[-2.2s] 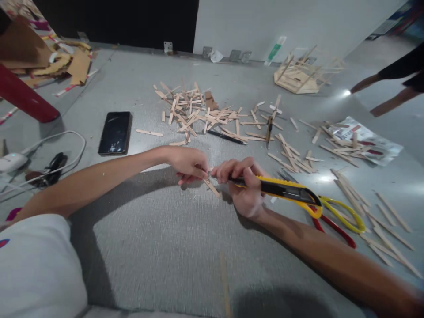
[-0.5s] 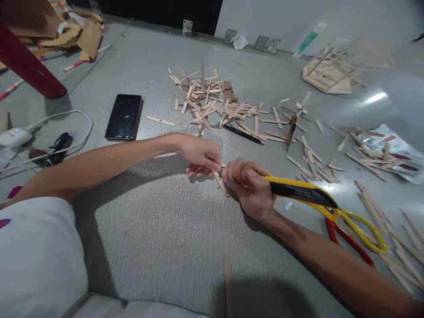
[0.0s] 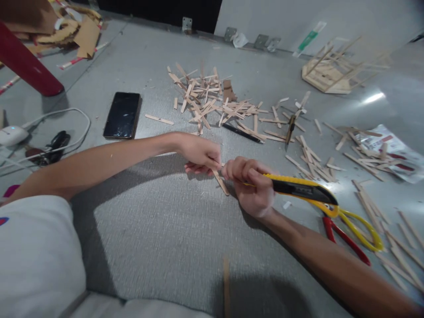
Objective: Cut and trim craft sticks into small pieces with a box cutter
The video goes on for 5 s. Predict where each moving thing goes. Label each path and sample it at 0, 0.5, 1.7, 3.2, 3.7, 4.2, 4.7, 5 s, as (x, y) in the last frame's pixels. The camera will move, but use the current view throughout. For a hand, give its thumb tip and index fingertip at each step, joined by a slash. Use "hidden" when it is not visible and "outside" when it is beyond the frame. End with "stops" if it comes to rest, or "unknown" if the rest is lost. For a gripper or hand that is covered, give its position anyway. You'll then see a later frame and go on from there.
yellow box cutter: (291, 189) (279, 197) (275, 203) (279, 205) (274, 209) (273, 208) (271, 211) (273, 213)
right hand: (252, 167)/(251, 189) (241, 171)/(231, 177) (233, 179)/(222, 179) (234, 181)/(226, 183) (232, 181)/(224, 181) (229, 179)/(223, 182) (230, 183)/(226, 185) (230, 185)/(224, 185)

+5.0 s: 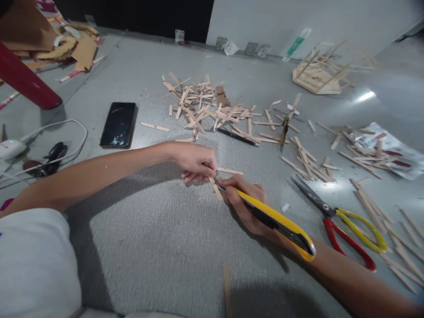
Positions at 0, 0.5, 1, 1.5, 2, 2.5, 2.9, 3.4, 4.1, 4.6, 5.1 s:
yellow box cutter: (270, 217) (265, 223) (237, 201) (261, 178) (236, 170) (248, 162) (246, 160) (245, 161) (246, 160) stops
slotted wooden craft stick: (216, 188) (215, 187) (216, 187) (216, 187) (216, 187) (217, 187) (217, 185) (231, 184) (230, 182) stops
wooden craft stick: (230, 170) (230, 170) (230, 170) (230, 170) (227, 165) (227, 159) stops
left hand: (219, 182)/(200, 181) (217, 180)/(201, 181) (218, 182)/(201, 181) (218, 182)/(201, 180) (216, 180)/(202, 180) (215, 179)/(202, 180) (214, 176)/(202, 179) (201, 183)/(208, 187) (198, 180)/(205, 184) (211, 177)/(204, 185) (216, 178)/(204, 181)
right hand: (226, 189)/(220, 190) (222, 189)/(218, 194) (238, 182)/(226, 172) (281, 167)/(268, 158) (243, 176)/(229, 161) (251, 172)/(242, 159) (250, 171)/(242, 158) (252, 172)/(241, 158) (250, 172)/(240, 157) (296, 132)/(283, 131) (284, 146)/(279, 148)

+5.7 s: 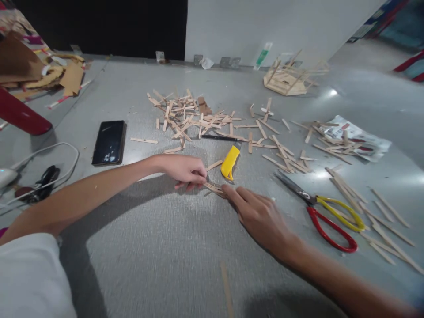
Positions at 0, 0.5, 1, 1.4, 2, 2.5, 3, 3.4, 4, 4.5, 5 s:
slotted wooden craft stick: (213, 187) (218, 192) (221, 190) (223, 187) (224, 185) stops
slim dark craft knife: (244, 198) (243, 199) (252, 203) (256, 199) (257, 205) (257, 198) (260, 195) (260, 203) stops
left hand: (207, 186)/(195, 190) (212, 191)/(202, 197) (215, 188)/(204, 196) (220, 186)/(207, 194) (220, 186)/(204, 194) (220, 186)/(208, 192) (217, 186)/(207, 193) (218, 187)/(207, 195) (218, 185)/(206, 193) (222, 186)/(208, 195) (219, 184)/(208, 194)
right hand: (237, 198)/(223, 189) (237, 202)/(221, 191) (238, 198)/(230, 199) (241, 194)/(228, 189) (240, 198)/(217, 182) (244, 191)/(241, 198) (238, 187)/(242, 197) (246, 189)/(243, 196) (246, 189)/(243, 196) (246, 191)/(244, 199) (245, 191)/(243, 200)

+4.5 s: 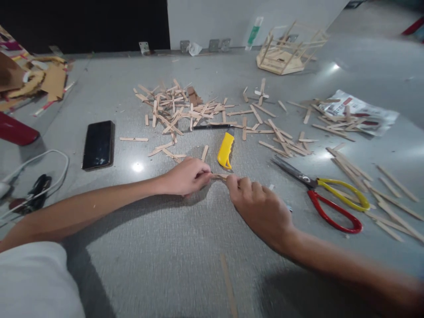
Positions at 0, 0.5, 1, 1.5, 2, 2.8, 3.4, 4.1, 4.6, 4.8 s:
slotted wooden craft stick: (219, 177) (221, 176) (220, 179) (219, 178) (220, 179) (220, 177) (222, 178) (224, 175) (259, 172) (265, 176)
slim dark craft knife: (255, 194) (255, 193) (256, 193) (255, 191) (257, 197) (256, 198) (256, 198) (274, 187) hidden hidden
left hand: (216, 178)/(203, 189) (213, 177)/(203, 188) (215, 178)/(202, 189) (215, 178)/(198, 187) (219, 179)/(200, 186) (218, 176)/(201, 187) (219, 178)/(202, 188) (214, 174)/(204, 185) (238, 181)/(229, 196) (238, 185)/(232, 201)
right hand: (242, 181)/(241, 189) (241, 181)/(240, 191) (238, 182)/(239, 191) (241, 180)/(239, 190) (243, 183)/(242, 192) (243, 182)/(243, 190) (246, 183)/(243, 191) (265, 179)/(258, 182) (264, 180)/(256, 179) (262, 179)/(255, 176)

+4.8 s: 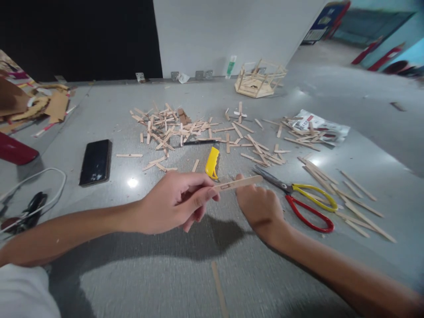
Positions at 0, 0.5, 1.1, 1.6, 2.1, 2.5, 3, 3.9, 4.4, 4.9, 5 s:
slotted wooden craft stick: (236, 183) (232, 183) (212, 186) (206, 187) (206, 188) (205, 188) (207, 187) (220, 180) (224, 187) (207, 187) (206, 188)
slim dark craft knife: hidden hidden (258, 191) (238, 199) (238, 201) (239, 204) (239, 204) (239, 195) (239, 200) (236, 198) (235, 198)
left hand: (215, 191)/(213, 205) (216, 190)/(223, 190) (203, 188)/(199, 199) (199, 187)/(193, 198) (200, 187)/(191, 199) (201, 187)/(190, 199) (201, 189)/(190, 199) (198, 188)/(203, 187) (200, 195)/(207, 192) (198, 188)/(190, 199) (199, 188)/(189, 199)
right hand: (246, 188)/(241, 185) (247, 187)/(240, 185) (238, 182)/(238, 184) (218, 192)/(218, 189) (220, 192)/(219, 189) (220, 191)/(226, 199) (224, 192)/(225, 199) (222, 192)/(220, 189) (223, 195)/(221, 198) (226, 192)/(223, 197) (228, 194)/(216, 190)

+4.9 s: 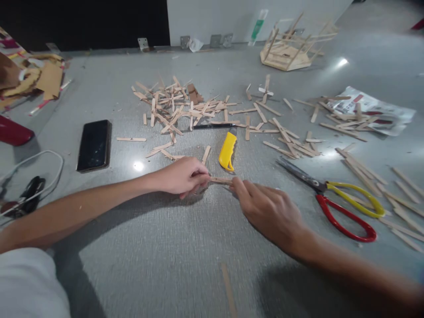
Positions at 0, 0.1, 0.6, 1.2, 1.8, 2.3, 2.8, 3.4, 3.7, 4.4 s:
right hand: (242, 186)/(237, 191) (245, 189)/(230, 183) (246, 190)/(226, 180) (245, 190)/(225, 181) (243, 190)/(225, 181) (244, 190)/(224, 183) (244, 190)/(224, 182) (239, 188)/(233, 191) (239, 187)/(239, 196) (241, 188)/(238, 194)

